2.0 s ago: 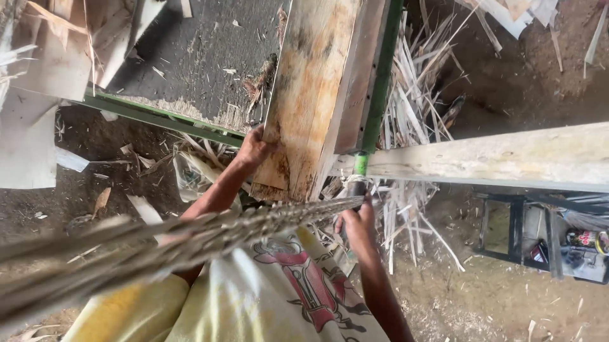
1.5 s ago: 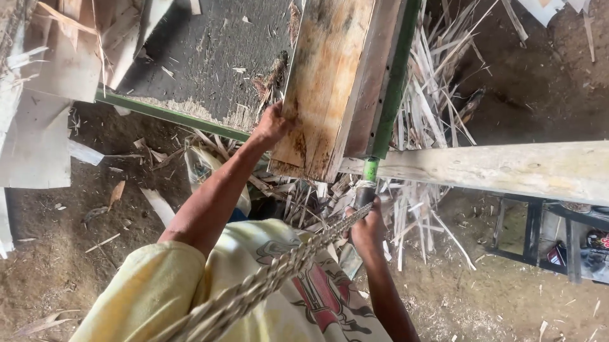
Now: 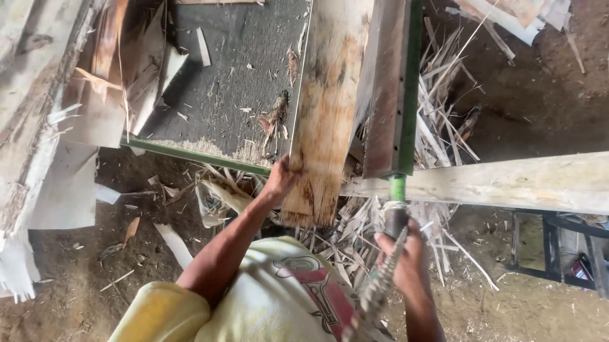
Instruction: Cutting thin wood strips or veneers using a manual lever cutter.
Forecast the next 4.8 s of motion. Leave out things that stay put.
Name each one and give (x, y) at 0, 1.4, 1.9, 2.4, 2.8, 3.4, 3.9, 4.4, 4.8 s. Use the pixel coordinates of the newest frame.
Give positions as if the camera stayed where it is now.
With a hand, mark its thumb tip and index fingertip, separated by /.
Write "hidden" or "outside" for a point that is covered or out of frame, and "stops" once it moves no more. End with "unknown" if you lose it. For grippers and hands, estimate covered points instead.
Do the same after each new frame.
green cutter lever with blade and black handle: (403, 109) (381, 126) (407, 123) (414, 132) (431, 167) stops
long rectangular veneer strip: (328, 95) (333, 106) (339, 92) (326, 99) (315, 137) (311, 141) (312, 144) (309, 146) (300, 142)
left hand: (305, 171)/(301, 164) (310, 163)/(310, 156) (314, 139)/(314, 132) (301, 159)/(300, 151) (287, 210)/(288, 203) (282, 218)/(279, 213) (279, 219)/(284, 213) (264, 222)/(271, 210) (270, 205)/(273, 199)
right hand: (377, 235)/(387, 219) (358, 228)/(367, 215) (376, 228)/(386, 217) (390, 230)/(387, 214) (343, 187)/(341, 184) (356, 218)/(353, 220) (352, 256)/(353, 260) (340, 276)/(342, 279) (331, 307)/(329, 311)

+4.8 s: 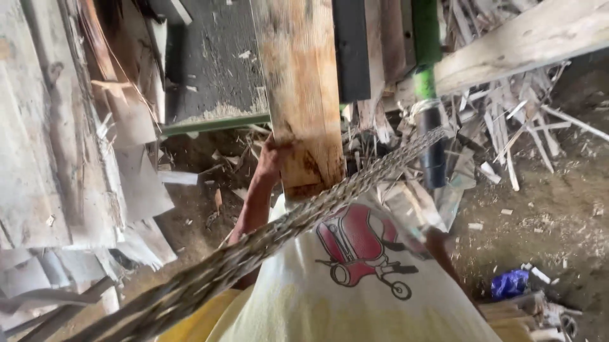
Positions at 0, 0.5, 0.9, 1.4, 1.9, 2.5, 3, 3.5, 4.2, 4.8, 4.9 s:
long rectangular veneer strip: (300, 71) (296, 34) (263, 29) (229, 42) (213, 48) (238, 59) (239, 48) (211, 31) outside (219, 6) (283, 19)
long thin wood sliver: hidden hidden hidden hidden hidden outside outside outside (279, 9) stops
left hand: (291, 148)/(293, 142) (290, 161)/(293, 153) (229, 169)/(230, 144) (196, 149)/(180, 147) (225, 138)/(218, 106) (246, 167)/(239, 139) (249, 172)/(231, 149) (209, 191)/(207, 170) outside (233, 151)/(238, 156) (253, 142)/(260, 148)
right hand: (387, 229)/(385, 233) (346, 188)/(346, 188) (305, 159)/(300, 166) (238, 156)/(239, 148) (254, 125)/(256, 133) (278, 25)/(279, 24) (285, 31)/(288, 29) outside (68, 36)/(99, 20) (261, 6)/outside (302, 65)/(325, 42)

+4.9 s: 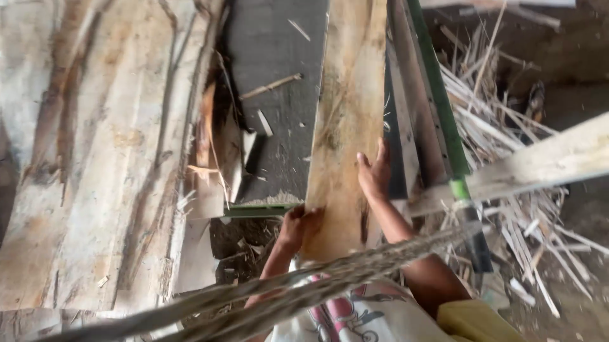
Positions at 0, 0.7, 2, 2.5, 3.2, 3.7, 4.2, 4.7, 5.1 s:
green cutter lever with blade and black handle: (442, 123) (461, 112) (438, 120) (442, 119) (440, 110) (441, 121) (435, 120) (430, 98) (430, 98)
long rectangular veneer strip: (349, 123) (377, 115) (386, 105) (376, 101) (375, 85) (371, 91) (326, 122) (307, 110) (244, 141)
left hand: (314, 213)/(317, 219) (359, 213)/(350, 191) (360, 149)/(348, 133) (343, 137)/(347, 131) (349, 127)/(354, 122) (343, 115)/(344, 110) (308, 189)/(296, 182) (316, 232)/(314, 226) (293, 275)/(283, 259)
right hand: (359, 156)/(379, 140) (497, 222)/(477, 204) (444, 236)/(456, 216) (456, 227)/(460, 208) (458, 229)/(465, 206) (451, 220)/(458, 209) (446, 225)/(454, 210) (467, 230)/(448, 224) (345, 249)/(347, 242)

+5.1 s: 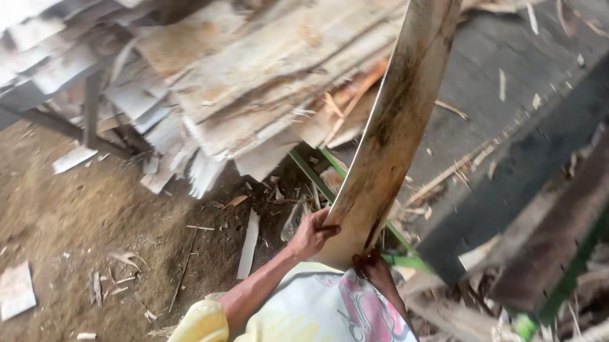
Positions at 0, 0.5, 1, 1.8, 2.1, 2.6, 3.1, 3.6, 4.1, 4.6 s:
green cutter lever with blade and black handle: (566, 256) (566, 256) (566, 256) (566, 256) (566, 256) (566, 256) (566, 256) (566, 256) (566, 256) (541, 251)
long rectangular veneer strip: (400, 119) (93, 17) hidden hidden hidden hidden hidden hidden hidden hidden
tapered orange-stained veneer piece: hidden hidden hidden (529, 238) (542, 226) (532, 224) (546, 227) outside (539, 142) (497, 150)
left hand: (339, 229)/(341, 213) (78, 104)/(100, 82) (383, 220)/(384, 214) (453, 243)/(465, 222) (459, 238)/(461, 221) (456, 235)/(459, 223) (448, 234)/(454, 226) (446, 240)/(449, 225) (459, 176)/(460, 179) (431, 206)/(429, 203)
right hand: (356, 257)/(359, 256) (247, 118)/(253, 77) (352, 267)/(351, 255) (418, 278)/(413, 272) (450, 257)/(441, 249) (434, 253)/(427, 242) (449, 273)/(442, 277) (607, 310)/(593, 318) (502, 224)/(502, 217) (522, 335)/(509, 322)

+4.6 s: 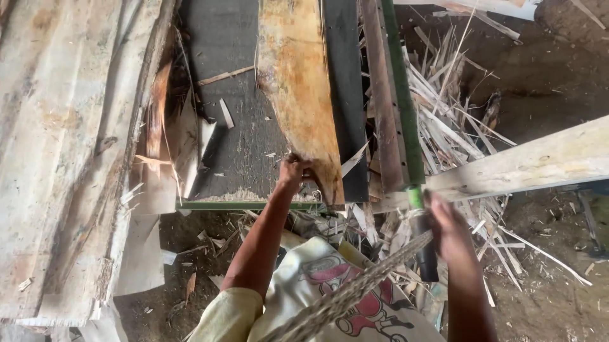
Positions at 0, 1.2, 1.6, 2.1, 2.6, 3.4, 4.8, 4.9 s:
green cutter lever with blade and black handle: (400, 119) (405, 118) (398, 124) (395, 123) (407, 129) (392, 125) (380, 123) (380, 126)
tapered orange-stained veneer piece: (298, 81) (336, 91) (339, 88) (341, 92) (236, 111) stops
left hand: (312, 161)/(310, 158) (349, 178)/(344, 178) (352, 160)/(347, 162) (350, 158)/(341, 169) (458, 224)/(462, 216) (397, 198)/(394, 200) (248, 203)/(263, 197) (245, 186)/(257, 181)
right hand: (436, 204)/(427, 193) (404, 244)/(415, 212) (403, 243)/(419, 208) (398, 241)/(414, 211) (414, 234)/(412, 236) (398, 241)/(400, 227) (388, 241)/(396, 235) (388, 240)/(396, 235)

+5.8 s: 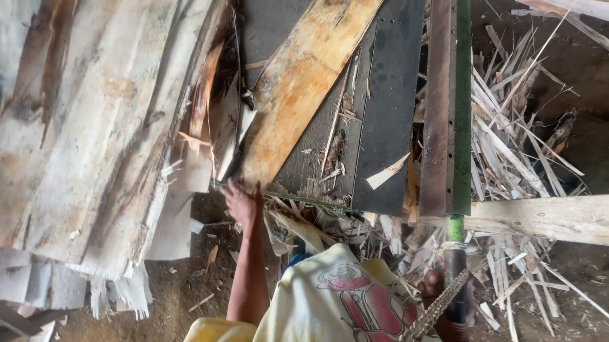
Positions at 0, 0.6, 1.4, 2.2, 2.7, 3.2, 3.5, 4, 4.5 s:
green cutter lever with blade and black handle: (454, 138) (478, 143) (478, 143) (478, 143) (479, 133) (463, 133) (507, 133) (454, 129) (475, 133)
tapered orange-stained veneer piece: (300, 81) (289, 117) (297, 144) (290, 86) (314, 81) (317, 82) (319, 84) (319, 87) (328, 67)
left hand: (255, 181)/(225, 176) (177, 201)/(176, 198) (138, 193)/(126, 184) (318, 107)/(311, 100) (332, 105)/(328, 101) (332, 104)/(329, 105) (334, 104)/(331, 102) (333, 101)/(332, 99) (335, 98)/(335, 93)
right hand: (453, 277)/(433, 255) (357, 212)/(347, 205) (342, 159)/(335, 161) (384, 198)/(373, 187) (463, 265)/(468, 243) (433, 264)/(450, 244) (486, 271)/(502, 242) (423, 251)/(434, 242) (441, 261)/(456, 251)

